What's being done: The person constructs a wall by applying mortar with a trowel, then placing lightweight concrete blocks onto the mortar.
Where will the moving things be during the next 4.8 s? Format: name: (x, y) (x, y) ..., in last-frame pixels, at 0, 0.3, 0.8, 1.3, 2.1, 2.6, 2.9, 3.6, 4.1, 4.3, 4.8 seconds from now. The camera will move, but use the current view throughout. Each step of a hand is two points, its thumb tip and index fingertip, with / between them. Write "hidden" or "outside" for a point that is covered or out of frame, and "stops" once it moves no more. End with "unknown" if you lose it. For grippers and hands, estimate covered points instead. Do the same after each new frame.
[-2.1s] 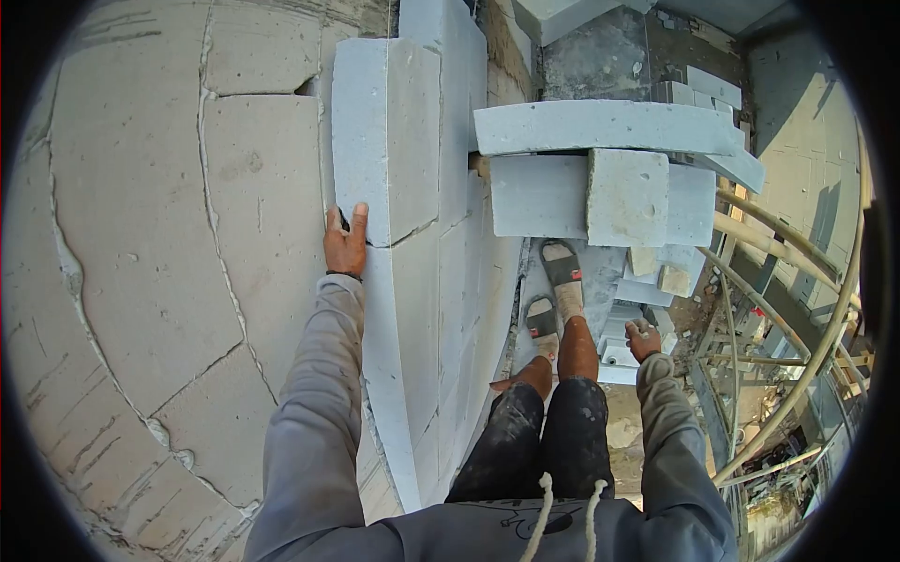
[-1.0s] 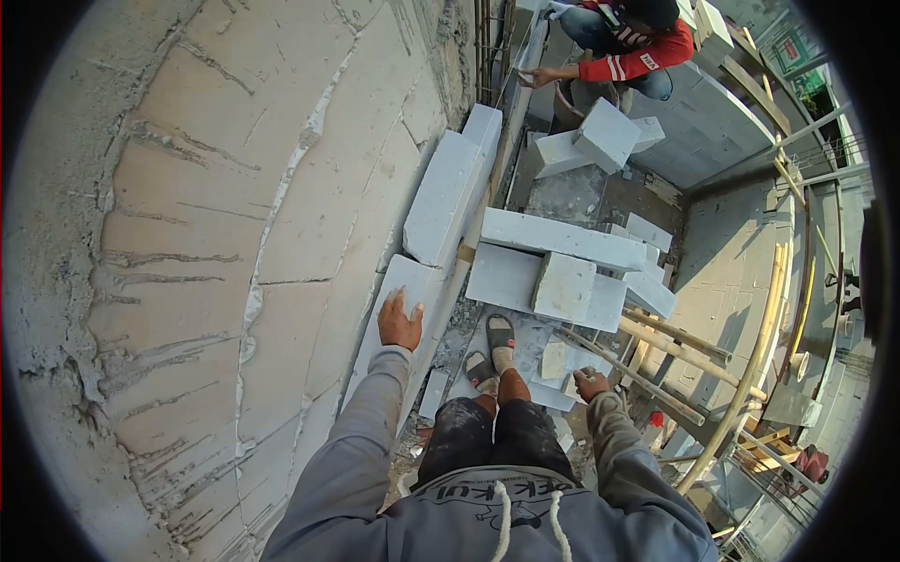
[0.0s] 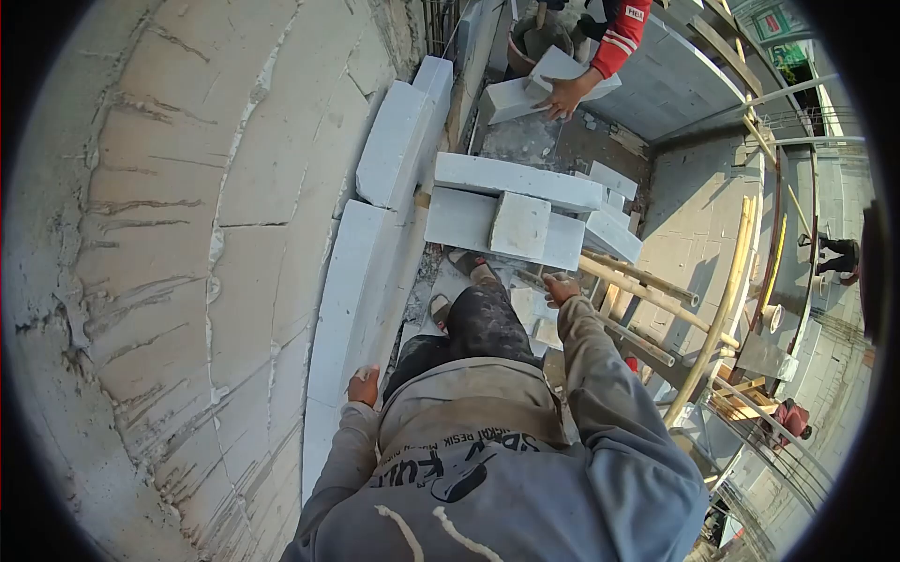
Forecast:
stained off-white square concrete block: (520, 226) (520, 226) (515, 220) (487, 211) (438, 155) outside outside (429, 0) outside outside (583, 11)
left hand: (376, 364)/(372, 364) (460, 261)/(448, 259) (502, 219)/(492, 214) (449, 227)/(443, 218) (384, 214)/(412, 190) (414, 35)/(435, 45) (389, 37)/(399, 58) (407, 145)/(403, 157) (409, 117)/(401, 122) (418, 120)/(411, 124) (491, 102)/(486, 107)
right hand: (543, 275)/(545, 278) (540, 256)/(550, 261) (532, 225)/(536, 238) (518, 225)/(521, 229) (506, 245)/(455, 195) (487, 19)/(449, 0) (457, 4)/outside (451, 24)/(410, 12) outside (552, 4)/outside (591, 70)/(580, 83)

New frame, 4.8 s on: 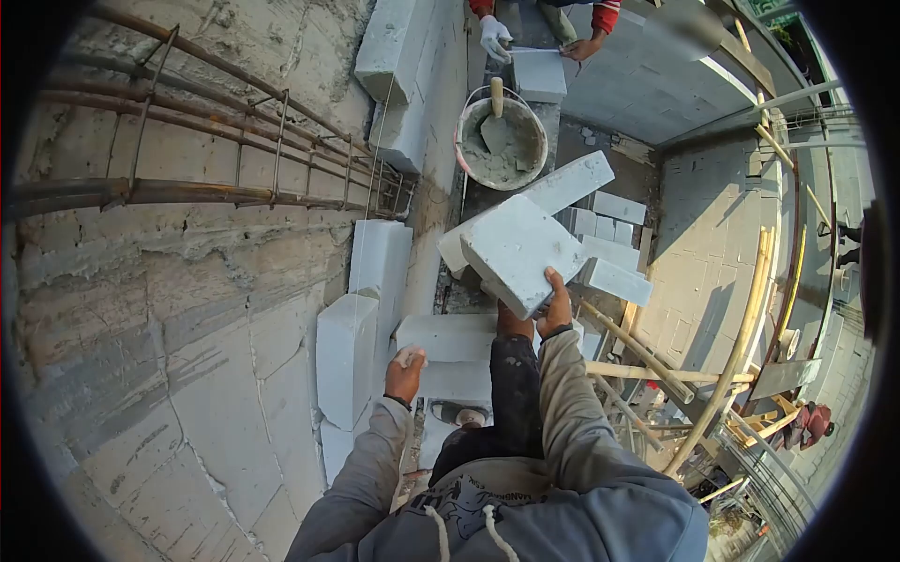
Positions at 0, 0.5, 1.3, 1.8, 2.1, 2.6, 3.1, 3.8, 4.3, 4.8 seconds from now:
stained off-white square concrete block: (523, 253) (548, 162) (529, 82) (519, 60) stops
pale blue-grey square concrete block: (539, 73) (539, 73) (539, 73) (539, 73) (539, 73) (539, 73) (539, 73) (595, 116) (558, 177) (419, 273)
left hand: (418, 354)/(418, 346) (461, 282)/(457, 281) (469, 249)/(465, 251) (465, 247)/(462, 248) (467, 235)/(464, 237) (466, 225)/(463, 228) (470, 219)/(468, 223) (468, 235)/(468, 240) (453, 258)/(458, 263) (363, 334)/(371, 332)
right hand: (552, 269)/(542, 268) (582, 152)/(569, 166) (570, 71)/(551, 95) (556, 103)/(545, 115) (553, 117)/(545, 130) (553, 132)/(548, 146) (566, 123)/(573, 143) (602, 102)/(595, 114) (566, 168)/(568, 169) (422, 274)/(442, 256)

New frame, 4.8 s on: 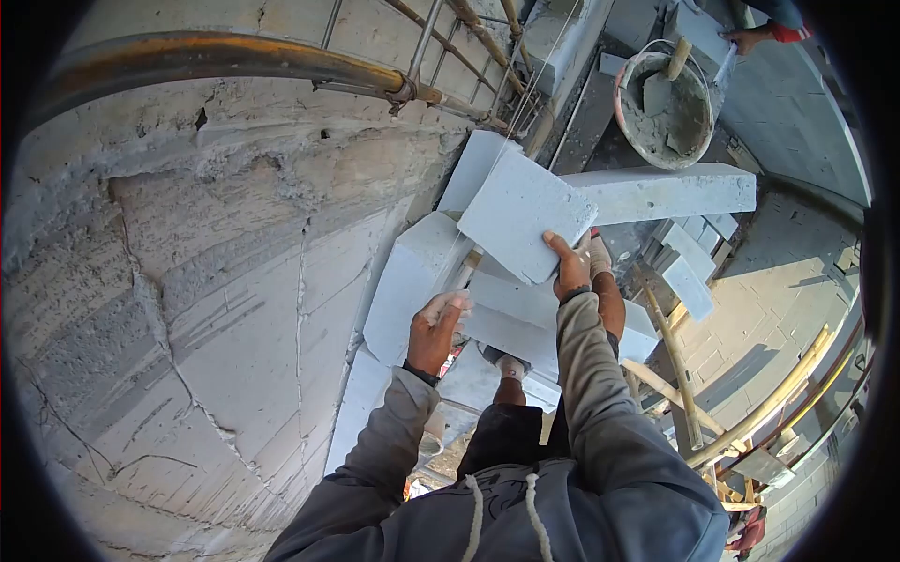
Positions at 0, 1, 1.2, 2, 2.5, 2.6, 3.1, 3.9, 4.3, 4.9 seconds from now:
pale blue-grey square concrete block: (526, 215) (538, 282) (520, 335) (439, 414) (463, 401) stops
steel trowel with wooden handle: hidden hidden hidden (424, 431) (424, 431) (424, 431) (424, 433) (418, 442) (420, 443) (395, 468)
left hand: (458, 300)/(466, 293) (439, 372)/(449, 358) (414, 411)/(425, 396) (459, 445)/(466, 437) (447, 427)/(452, 418) (446, 424)/(450, 416) (444, 426)/(445, 419) (442, 427)/(444, 417) (449, 426)/(452, 417) (472, 453)/(480, 446)
right hand: (549, 237)/(572, 219) (546, 298)/(610, 283) (520, 365)/(590, 323) (437, 434)/(413, 438) (455, 417)/(453, 428) (454, 423)/(447, 433) (422, 437)/(421, 434) (420, 446)/(419, 439) (426, 446)/(426, 441) (396, 480)/(399, 466)

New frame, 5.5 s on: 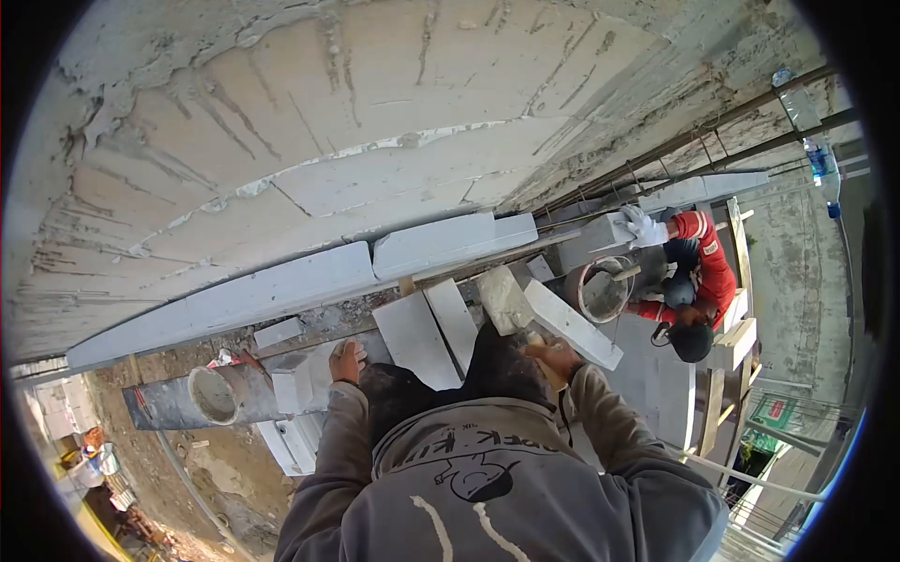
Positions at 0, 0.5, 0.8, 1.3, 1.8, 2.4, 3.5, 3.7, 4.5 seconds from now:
steel trowel with wooden handle: (515, 318) (529, 262) (525, 259) (527, 247) (493, 280) (528, 250) (529, 257) (519, 276) (518, 250)
left hand: (351, 341)/(355, 341) (381, 367)/(377, 369) (385, 386)/(374, 385) (392, 387)/(374, 379) stops
right hand: (521, 349)/(529, 353) (531, 269)/(523, 281) (526, 267)/(519, 279) (519, 271)/(529, 267) (487, 295)/(499, 289) (526, 268)/(525, 272) (529, 272)/(537, 269) (519, 290)/(527, 291) (522, 267)/(528, 271)

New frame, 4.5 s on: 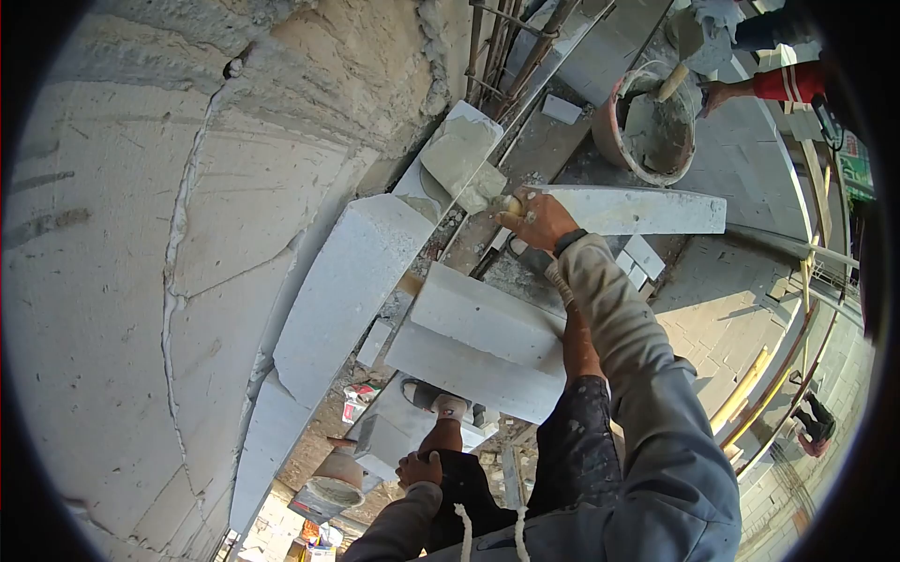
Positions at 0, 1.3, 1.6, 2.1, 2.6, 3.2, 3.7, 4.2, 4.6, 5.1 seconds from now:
steel trowel with wooden handle: (478, 185) (501, 248) (430, 224) (520, 243) (454, 266) (495, 164) (460, 236) (442, 233) (502, 296) (449, 380)
right hand: (501, 220)/(519, 208) (532, 279)/(537, 278) (454, 265)/(458, 267) (520, 316)/(522, 283) (456, 341)/(462, 310) (519, 208)/(526, 188) (496, 264)/(492, 264) (503, 268)/(490, 258) (547, 329)/(540, 316) (467, 461)/(472, 432)

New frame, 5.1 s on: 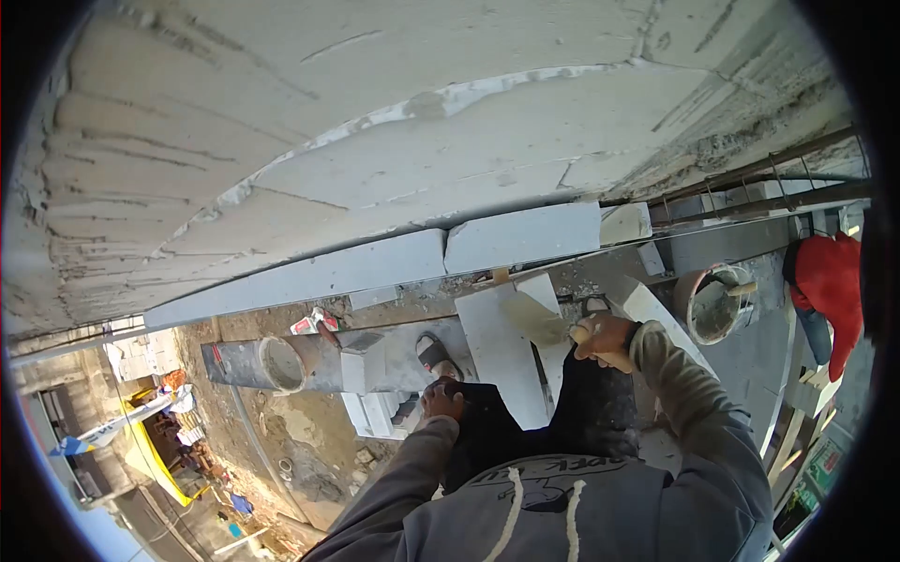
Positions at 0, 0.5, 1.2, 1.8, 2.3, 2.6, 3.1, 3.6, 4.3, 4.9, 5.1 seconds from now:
pale blue-grey square concrete block: (363, 365) (363, 365) (369, 371) (371, 378) (622, 269) (663, 206) (634, 206) (621, 214) (619, 214) (636, 224) (639, 223)
steel trowel with wooden handle: (550, 327) (358, 367) (292, 372) stops
left hand: (459, 394)/(441, 384) (421, 418)/(412, 417) (395, 422)/(394, 420) (404, 412)/(402, 409) (442, 349)/(430, 340) (542, 278)/(519, 246) (630, 238)/(609, 188) (622, 216)/(604, 189) (613, 216)/(601, 195) stops
right hand: (578, 357)/(581, 348) (342, 393)/(348, 378) (357, 379)/(338, 378) (353, 388)/(334, 341) (661, 358)/(648, 242) (705, 245)/(683, 181) (670, 235)/(650, 184) (653, 243)/(629, 192) (646, 248)/(624, 195) (674, 248)/(683, 225) (684, 255)/(686, 247)

